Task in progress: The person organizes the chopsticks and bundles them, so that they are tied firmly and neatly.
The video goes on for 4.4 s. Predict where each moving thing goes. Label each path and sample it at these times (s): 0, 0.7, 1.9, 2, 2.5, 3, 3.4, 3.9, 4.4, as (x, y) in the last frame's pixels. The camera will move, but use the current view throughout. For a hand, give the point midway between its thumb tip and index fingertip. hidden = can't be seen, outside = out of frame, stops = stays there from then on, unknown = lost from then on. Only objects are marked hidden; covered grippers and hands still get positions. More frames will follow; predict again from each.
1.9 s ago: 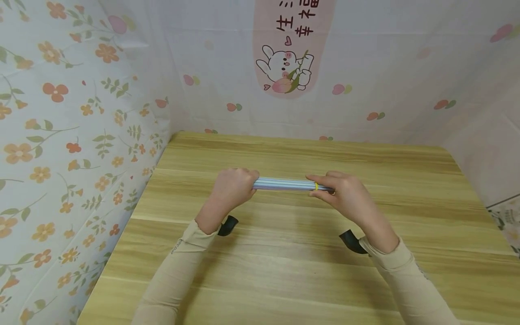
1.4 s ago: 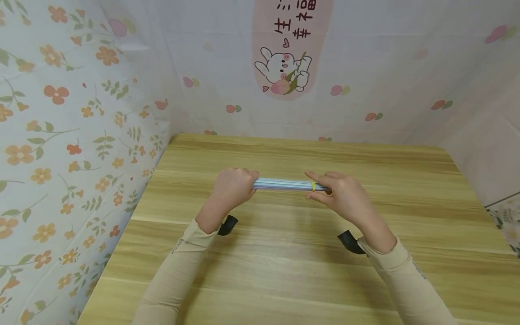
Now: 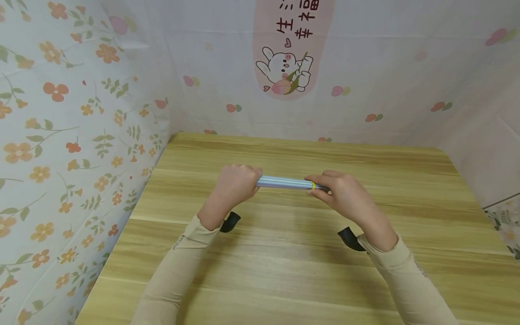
right hand: (310, 188) (305, 186) (310, 191) (308, 190) (300, 187) (299, 187) (313, 192) stops

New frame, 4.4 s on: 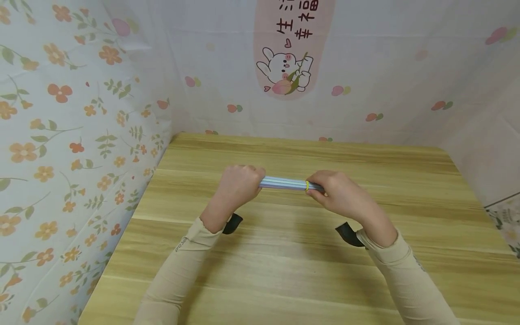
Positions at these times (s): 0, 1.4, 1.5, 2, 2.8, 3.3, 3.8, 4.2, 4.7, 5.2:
yellow rubber band: (307, 186) (300, 185) (300, 186) (302, 187) (297, 185) (298, 185) (298, 185) (297, 186) (295, 186) (294, 182)
right hand: (310, 191) (295, 187) (293, 188) (292, 188) (308, 191) (302, 190) (299, 190) (293, 188) (288, 186) (298, 185)

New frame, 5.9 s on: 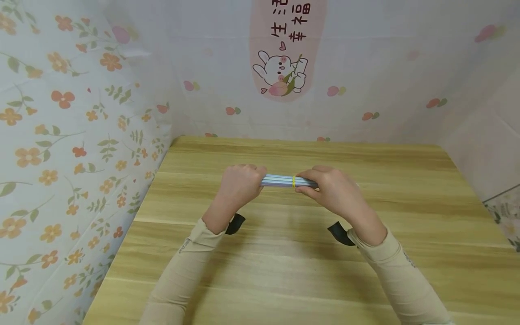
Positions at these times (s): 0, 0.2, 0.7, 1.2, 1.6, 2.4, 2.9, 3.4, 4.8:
left hand: (260, 178) (260, 178) (259, 176) (259, 177) (261, 182) (257, 183) (254, 183) (253, 186) (256, 189)
right hand: (300, 187) (300, 187) (306, 187) (314, 187) (318, 186) (324, 184) (330, 187) (332, 190) (331, 194)

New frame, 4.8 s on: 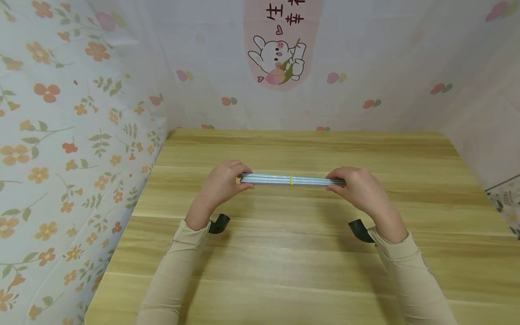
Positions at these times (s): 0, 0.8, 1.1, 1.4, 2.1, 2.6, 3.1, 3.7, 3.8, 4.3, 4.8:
bundle of blue and purple chopsticks: (292, 181) (291, 183) (290, 185) (290, 187) (288, 189) (288, 191) (288, 195) (287, 198) (287, 198) (286, 201) (286, 202)
yellow rubber band: (291, 181) (291, 183) (289, 185) (289, 187) (288, 189) (288, 191) (288, 195) (286, 198) (285, 199) (285, 201) (285, 203)
left hand: (254, 183) (255, 187) (254, 187) (254, 188) (254, 191) (256, 193) (257, 195) (255, 197) (255, 198) stops
right hand: (331, 186) (329, 189) (328, 190) (327, 192) (324, 194) (323, 196) (322, 199) (319, 203) stops

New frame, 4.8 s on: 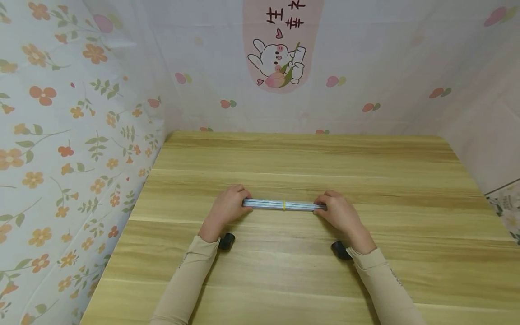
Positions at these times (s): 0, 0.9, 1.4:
left hand: (254, 206) (252, 193) (245, 181)
right hand: (318, 210) (318, 203) (329, 194)

